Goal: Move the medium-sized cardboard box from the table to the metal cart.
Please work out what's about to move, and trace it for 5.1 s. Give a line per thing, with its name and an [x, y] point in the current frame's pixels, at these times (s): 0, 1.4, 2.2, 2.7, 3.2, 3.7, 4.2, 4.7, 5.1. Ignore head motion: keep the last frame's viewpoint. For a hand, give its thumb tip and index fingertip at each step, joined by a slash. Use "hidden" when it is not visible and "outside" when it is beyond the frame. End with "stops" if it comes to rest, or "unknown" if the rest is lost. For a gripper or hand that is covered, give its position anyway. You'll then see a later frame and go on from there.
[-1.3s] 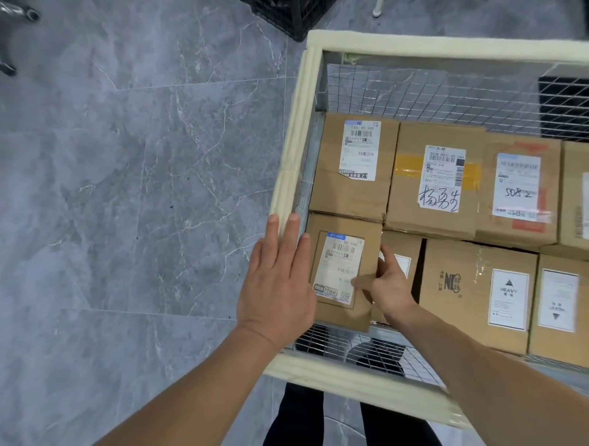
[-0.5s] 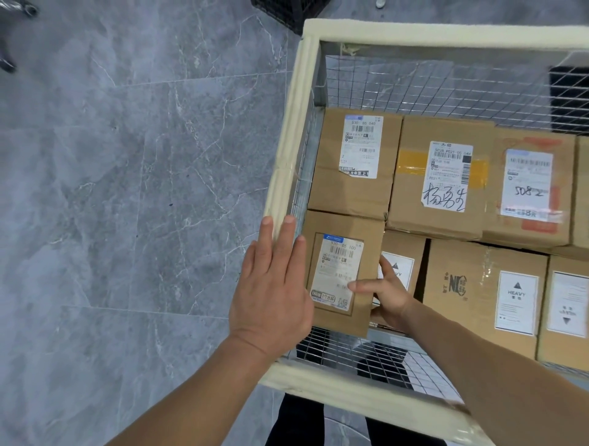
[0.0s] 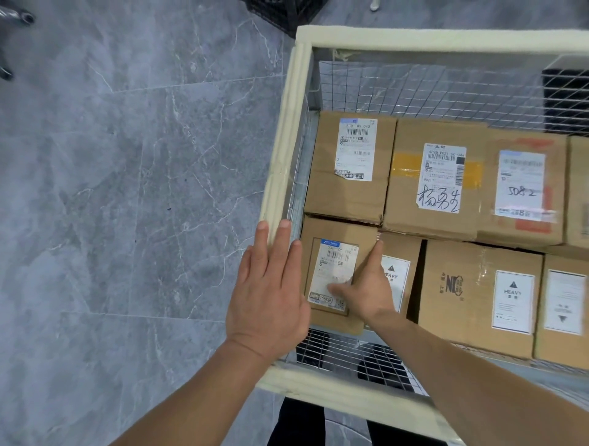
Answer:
cardboard box with blue-marked label: [335, 274] [367, 294] stops

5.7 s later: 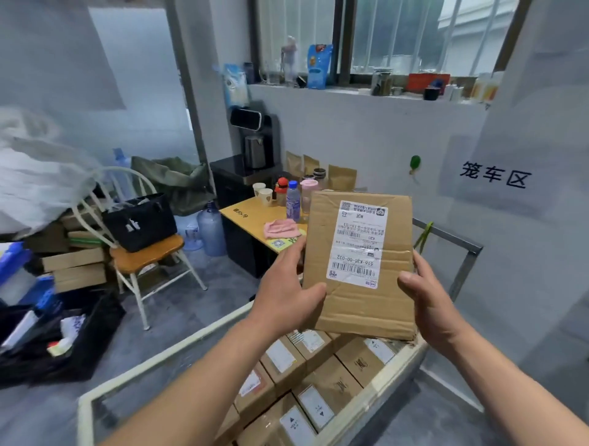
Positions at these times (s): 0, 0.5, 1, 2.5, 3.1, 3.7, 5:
medium cardboard box with white label: [361, 264] [272, 265] [252, 278] [218, 433] outside outside outside
left hand: [328, 282]/[313, 231] [224, 280]/[205, 251] [211, 305]/[185, 290] outside outside outside outside
right hand: [395, 275]/[397, 246] [299, 266]/[292, 250] [277, 269]/[266, 264] [232, 416]/[236, 400] [236, 437]/[240, 425] outside outside

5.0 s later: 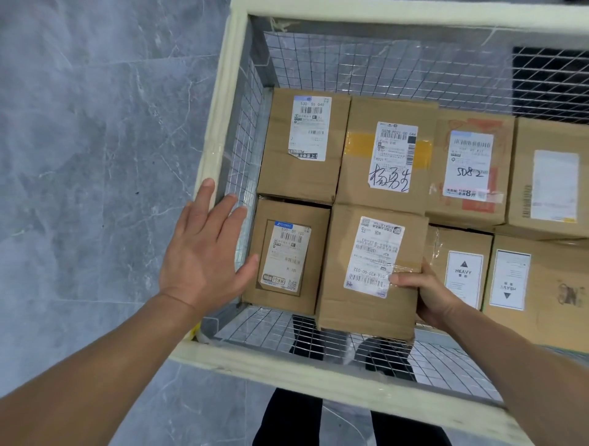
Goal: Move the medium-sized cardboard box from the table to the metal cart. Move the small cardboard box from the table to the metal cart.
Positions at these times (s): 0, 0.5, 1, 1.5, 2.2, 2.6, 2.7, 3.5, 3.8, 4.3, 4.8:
medium cardboard box with white label: [373, 269] [369, 265] [366, 267] [386, 270] [386, 270] hidden hidden hidden hidden hidden hidden
left hand: [253, 250]/[232, 209] [253, 249]/[232, 208] [252, 251]/[232, 212] [265, 268]/[240, 221] unknown
right hand: [386, 283]/[390, 251] [378, 267]/[413, 252] [379, 277]/[402, 261] [434, 312]/[456, 305] unknown

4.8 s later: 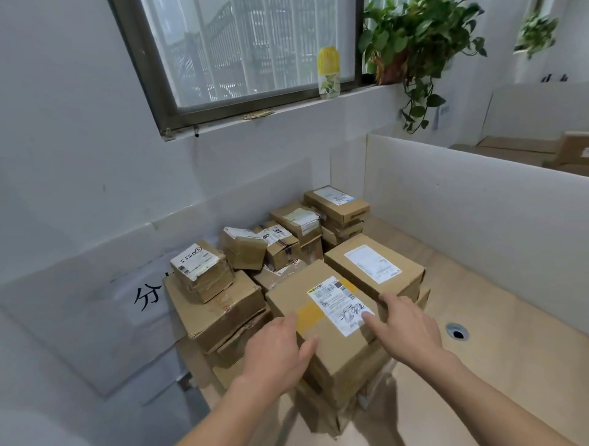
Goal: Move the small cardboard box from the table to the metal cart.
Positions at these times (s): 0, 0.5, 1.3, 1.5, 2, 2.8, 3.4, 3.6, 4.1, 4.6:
medium cardboard box with yellow tape: [329, 322] [302, 352] [322, 401] outside outside outside outside hidden hidden hidden
left hand: [316, 329]/[300, 320] [311, 354]/[288, 326] [310, 411]/[280, 361] outside/[300, 399] outside outside unknown
right hand: [363, 309]/[377, 300] [339, 350]/[349, 344] [354, 404]/[352, 391] outside outside outside unknown

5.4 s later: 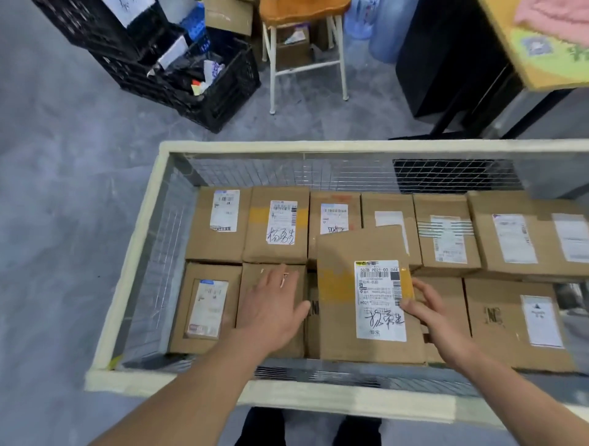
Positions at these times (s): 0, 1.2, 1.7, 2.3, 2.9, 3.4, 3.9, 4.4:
medium cardboard box with yellow tape: [368, 294] [343, 312] [341, 314] [341, 308] [415, 371] hidden hidden hidden
left hand: [307, 296]/[294, 267] [310, 313]/[306, 294] [309, 323]/[304, 299] [301, 313]/[301, 295] [519, 273]/[497, 218] unknown
right hand: [399, 302]/[402, 280] [367, 304]/[361, 308] [364, 303]/[365, 322] [367, 306]/[368, 296] [586, 276]/outside unknown

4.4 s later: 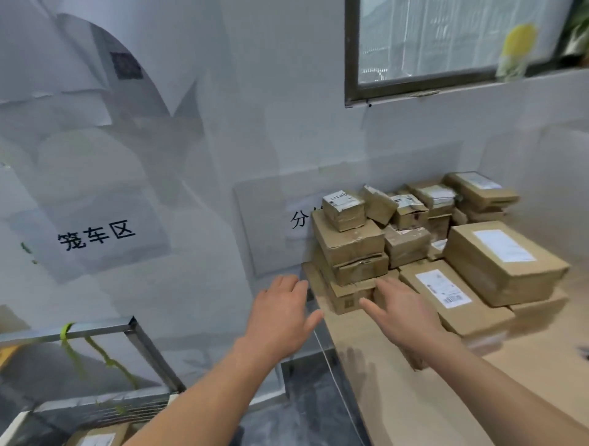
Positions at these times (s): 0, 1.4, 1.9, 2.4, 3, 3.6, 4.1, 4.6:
small narrow cardboard box with clear tape: [400, 317] [401, 298] [399, 309] [394, 319] [336, 322] [83, 434] outside outside
left hand: [321, 306]/[304, 283] [395, 294]/[391, 284] [391, 310]/[392, 299] [369, 306]/[375, 285] [297, 329]/[290, 297] outside/[10, 429] outside outside
right hand: [360, 295]/[374, 282] [405, 316]/[413, 316] [401, 331]/[413, 317] [412, 344]/[414, 316] [358, 347]/[361, 308] [130, 439]/[137, 385] outside outside

